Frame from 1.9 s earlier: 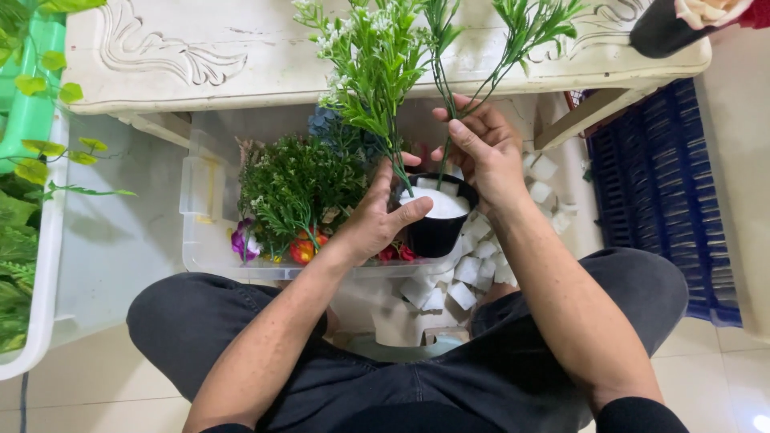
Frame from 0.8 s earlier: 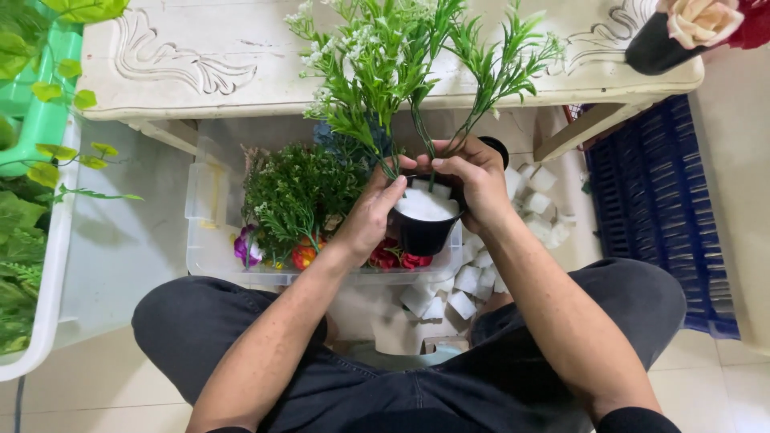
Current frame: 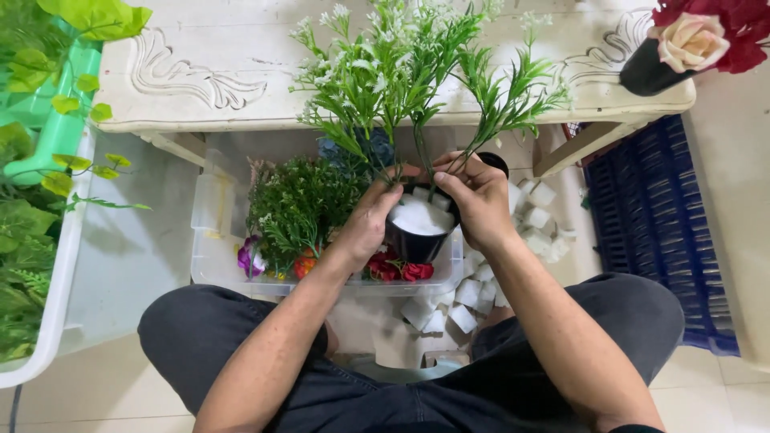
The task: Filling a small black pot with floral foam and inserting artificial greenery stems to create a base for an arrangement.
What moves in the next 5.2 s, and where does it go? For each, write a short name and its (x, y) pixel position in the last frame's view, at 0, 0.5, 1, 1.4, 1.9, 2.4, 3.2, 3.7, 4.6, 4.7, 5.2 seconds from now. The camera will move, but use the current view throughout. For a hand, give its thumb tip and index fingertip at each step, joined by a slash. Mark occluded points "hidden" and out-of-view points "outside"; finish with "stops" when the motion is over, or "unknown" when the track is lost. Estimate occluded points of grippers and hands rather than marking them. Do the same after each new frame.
small black pot with white foam: (421, 225) (413, 206) (419, 212) (418, 212) (418, 212) (418, 212) (423, 214) (424, 215) (417, 205) (416, 203) (434, 185)
green sprig with white blossoms: (359, 87) (342, 67) (366, 71) (363, 77) (359, 75) (359, 76) (369, 80) (369, 81) (352, 63) (356, 61) (415, 55)
green sprig with white blossoms: (475, 87) (478, 71) (505, 84) (520, 94) (530, 97) (511, 93) (538, 98) (539, 100) (510, 76) (511, 74) (555, 77)
left hand: (400, 185)/(419, 173) (392, 169)/(405, 158) (394, 174)/(410, 172) (392, 177)/(408, 177) (392, 177)/(407, 178) (396, 182)/(418, 179) (398, 179)/(416, 182) (399, 180)/(418, 186) (399, 170)/(414, 166) (388, 163)/(406, 162) (356, 160)/(357, 151)
right hand: (436, 173)/(436, 172) (426, 183)/(428, 151) (451, 162)/(447, 150) (462, 164)/(454, 156) (470, 165)/(461, 154) (444, 177)/(448, 149) (463, 171)/(468, 153) (468, 172)/(472, 154) (435, 183)/(430, 145) (424, 191)/(416, 153) (442, 178)/(440, 149)

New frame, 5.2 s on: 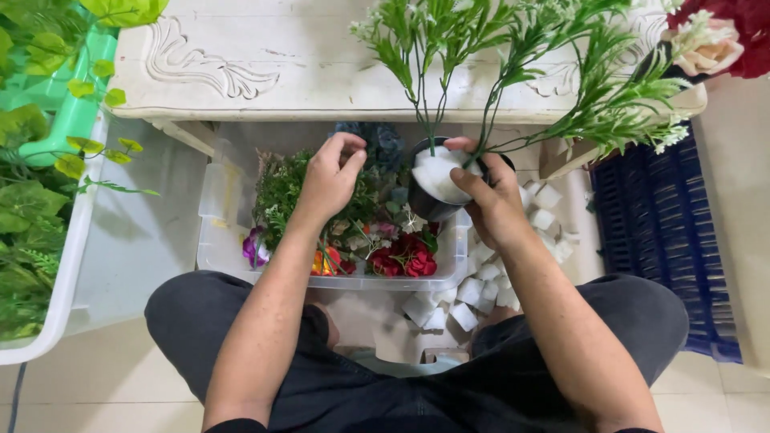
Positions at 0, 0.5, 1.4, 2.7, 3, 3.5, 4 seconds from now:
small black pot with white foam: (440, 179) (446, 177) (446, 177) (441, 165) (430, 174) (419, 181) (418, 184)
green sprig with white blossoms: (427, 48) (431, 49) (436, 51) (451, 41) (431, 51) (407, 62) (411, 60)
green sprig with white blossoms: (565, 75) (568, 74) (571, 76) (563, 77) (534, 80) (511, 85) (513, 84)
green sprig with white blossoms and a bare stalk: hidden hidden (326, 161) (301, 62) (306, 64) (313, 72) (329, 73)
left hand: (363, 153)/(365, 144) (356, 215)/(335, 203) (369, 196)/(357, 189) (388, 149)/(380, 133) (386, 130)/(380, 115) (387, 129)/(379, 116) (394, 134)/(387, 121)
right hand: (449, 172)/(448, 144) (452, 171)/(452, 143) (450, 171)/(451, 144) (438, 167)/(458, 140) (427, 179)/(442, 148) (421, 185)/(430, 154) (421, 187)/(428, 158)

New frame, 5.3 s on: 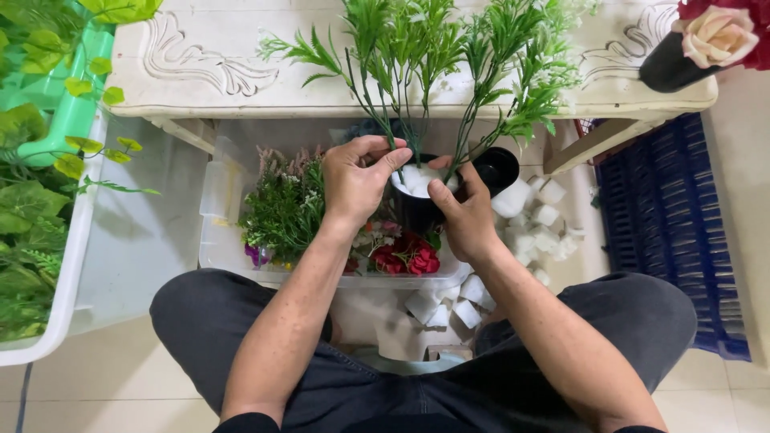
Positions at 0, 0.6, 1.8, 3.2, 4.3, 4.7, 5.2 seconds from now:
green sprig with white blossoms: (427, 60) (423, 59) (431, 60) (432, 55) (426, 63) (428, 81) (425, 100)
green sprig with white blossoms: (511, 78) (503, 75) (511, 76) (512, 71) (526, 88) (554, 105) (552, 106)
green sprig with white blossoms and a bare stalk: (361, 70) (365, 62) (368, 73) (370, 79) (349, 88) (335, 94) (334, 94)
left hand: (409, 149)/(402, 138) (400, 140)/(379, 115) (403, 152)/(396, 146) (408, 156)/(406, 152) (410, 161)/(407, 135) (409, 161)/(407, 141) (414, 161)/(411, 150)
right hand: (433, 177)/(434, 162) (422, 188)/(430, 167) (423, 181)/(434, 167) (420, 181)/(434, 157) (450, 173)/(431, 178) (459, 174)/(434, 178) (457, 175)/(436, 181)

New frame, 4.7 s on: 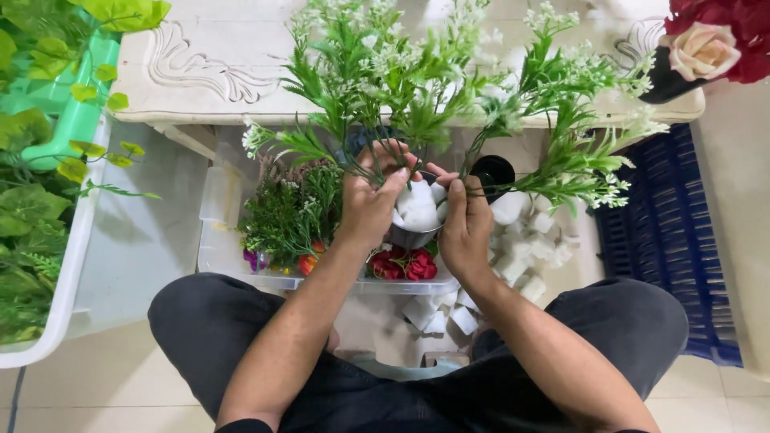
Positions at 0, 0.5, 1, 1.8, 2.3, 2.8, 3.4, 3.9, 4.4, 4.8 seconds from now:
small black pot with white foam: (416, 212) (419, 213) (416, 212) (411, 214) (425, 207) (432, 155) (418, 69) (419, 63) stops
green sprig with white blossoms: (427, 90) (424, 109) (419, 103) (432, 75) (422, 69) (434, 19) outside outside stops
green sprig with white blossoms: (547, 114) (546, 116) (536, 111) (530, 114) (530, 99) (554, 53) outside outside outside outside
green sprig with white blossoms and a bare stalk: (337, 102) (336, 102) (331, 109) (335, 115) (338, 120) (368, 58) outside outside stops
left hand: (408, 167)/(406, 148) (413, 168)/(410, 157) (412, 170)/(406, 152) (400, 156)/(401, 139) (414, 169)/(402, 134) (468, 202)/(423, 114) (440, 102)/(398, 37) (447, 102)/(396, 32) (434, 76)/(398, 28) (431, 82)/(402, 58)
right hand: (456, 181)/(432, 184) (455, 181)/(434, 187) (447, 180)/(430, 185) (431, 189)/(415, 174) (443, 175)/(419, 170) (474, 123)/(452, 106) (448, 65)/(453, 39) (452, 59)/(457, 26) (440, 75)/(450, 39) (437, 71)/(443, 39)

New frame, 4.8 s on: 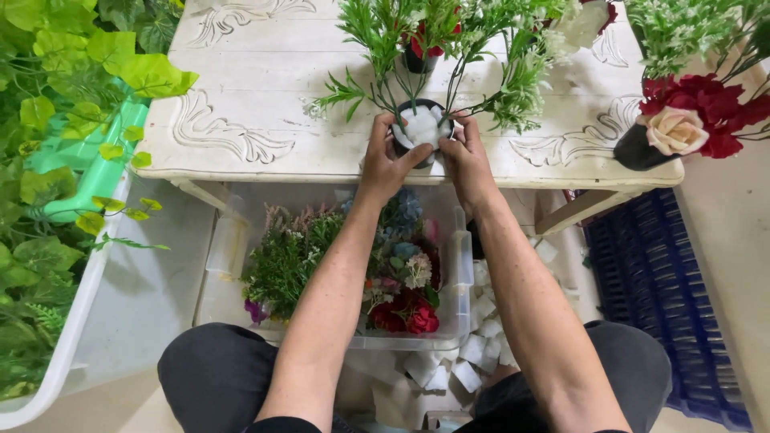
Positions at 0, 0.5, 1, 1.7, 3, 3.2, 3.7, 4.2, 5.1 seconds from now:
green sprig with white blossoms and a bare stalk: (365, 60) (366, 78) (372, 75) (371, 75) (362, 52) (355, 65) (355, 68) (357, 62) (361, 73)
left hand: (434, 148)/(407, 126) (429, 147)/(407, 132) (425, 144)/(404, 110) (420, 139)/(394, 98) (398, 112)/(399, 113) (391, 116)/(394, 103) (395, 119)/(393, 104) (419, 130)/(395, 100) (407, 139)/(394, 127)
right hand: (439, 138)/(443, 111) (450, 105)/(447, 109) (448, 114)/(444, 101) (443, 125)/(452, 102) (439, 117)/(432, 99) (435, 116)/(427, 105) (440, 119)/(439, 98) (437, 123)/(438, 99) (435, 131)/(434, 117)

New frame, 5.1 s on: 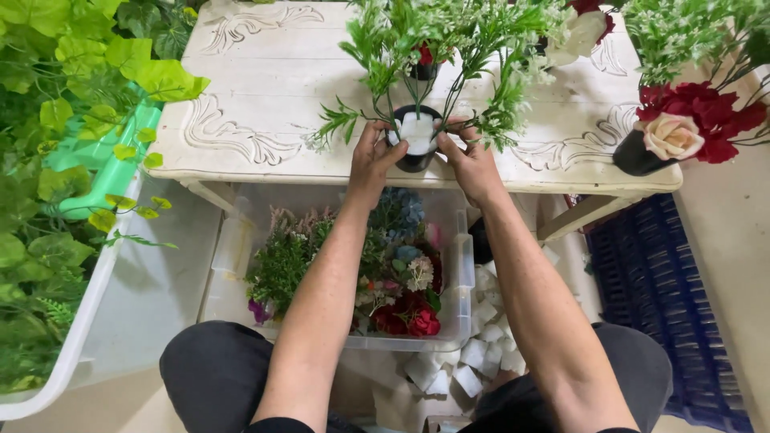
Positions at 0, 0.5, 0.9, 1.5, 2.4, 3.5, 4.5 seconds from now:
small black pot with white foam: (415, 136) (415, 139) (414, 138) (413, 137) (415, 135) (415, 181) (423, 235)
green sprig with white blossoms: (421, 38) (418, 40) (420, 44) (419, 42) (418, 43) (424, 64) (431, 112)
green sprig with white blossoms: (491, 70) (499, 70) (491, 75) (489, 75) (490, 73) (508, 88) (529, 136)
green sprig with white blossoms and a bare stalk: (367, 78) (371, 82) (370, 83) (369, 81) (372, 79) (378, 85) (360, 134)
left hand: (411, 142)/(398, 130) (415, 132)/(374, 118) (416, 138)/(398, 117) (414, 138)/(392, 104) (423, 148)/(393, 102) (427, 183)/(417, 147) (425, 250)/(417, 196)
right hand: (437, 135)/(437, 121) (442, 130)/(436, 124) (441, 137)/(442, 117) (436, 135)/(442, 107) (445, 136)/(449, 109) (443, 174)/(433, 160) (454, 219)/(452, 209)

